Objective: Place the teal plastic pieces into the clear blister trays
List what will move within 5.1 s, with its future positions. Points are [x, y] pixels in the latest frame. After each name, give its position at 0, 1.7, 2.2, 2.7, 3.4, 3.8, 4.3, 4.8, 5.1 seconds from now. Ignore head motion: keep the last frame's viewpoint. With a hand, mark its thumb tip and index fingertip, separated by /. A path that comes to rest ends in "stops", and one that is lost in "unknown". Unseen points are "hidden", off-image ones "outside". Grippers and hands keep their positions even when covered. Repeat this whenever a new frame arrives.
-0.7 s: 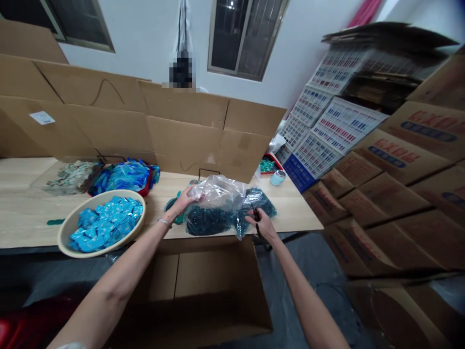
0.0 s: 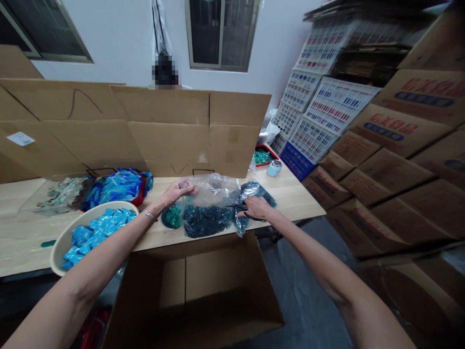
black scissors: [242, 208] [232, 214] [237, 213] [245, 214] [236, 211] [239, 210] [228, 211] stops
right hand: [238, 213]/[246, 206] [229, 223]/[237, 212] [231, 220]/[242, 209] [238, 221]/[249, 210] [231, 219]/[242, 210] [234, 222]/[243, 206] [225, 223]/[228, 204] [229, 225]/[229, 207] [225, 225]/[231, 213]

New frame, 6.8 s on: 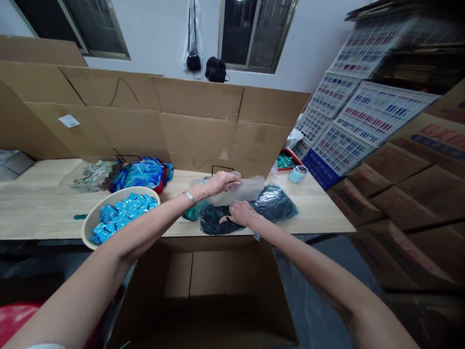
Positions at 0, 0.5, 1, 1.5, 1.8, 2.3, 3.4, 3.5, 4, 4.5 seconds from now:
black scissors: [228, 212] [251, 208] [261, 211] [262, 209] [244, 206] [235, 206] [229, 206] [229, 206] [236, 207] [225, 211]
left hand: [239, 186]/[243, 184] [236, 179]/[236, 181] [235, 179]/[233, 181] [234, 179]/[234, 182] [236, 181]/[236, 183] [237, 182]/[237, 184] [225, 171]/[225, 175] [224, 169]/[224, 173] [223, 169]/[224, 174] [230, 187]/[233, 172]
right hand: [219, 220]/[233, 213] [244, 217]/[257, 207] [253, 218]/[264, 210] [256, 215]/[268, 206] [238, 213]/[246, 200] [230, 212]/[235, 199] unknown

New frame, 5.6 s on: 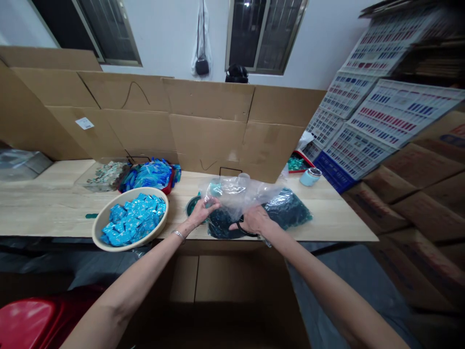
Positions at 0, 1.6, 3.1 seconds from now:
clear plastic bag of dark teal pieces: [232, 207] [228, 218] [217, 226]
black scissors: [239, 222] [219, 213] [228, 221]
clear plastic bag top strip: hidden [239, 191] [134, 266]
left hand: [220, 205]/[219, 204] [219, 203]/[219, 202] [111, 317]/[109, 328]
right hand: [231, 225]/[239, 208] [213, 223]/[214, 198] [220, 227]/[229, 223]

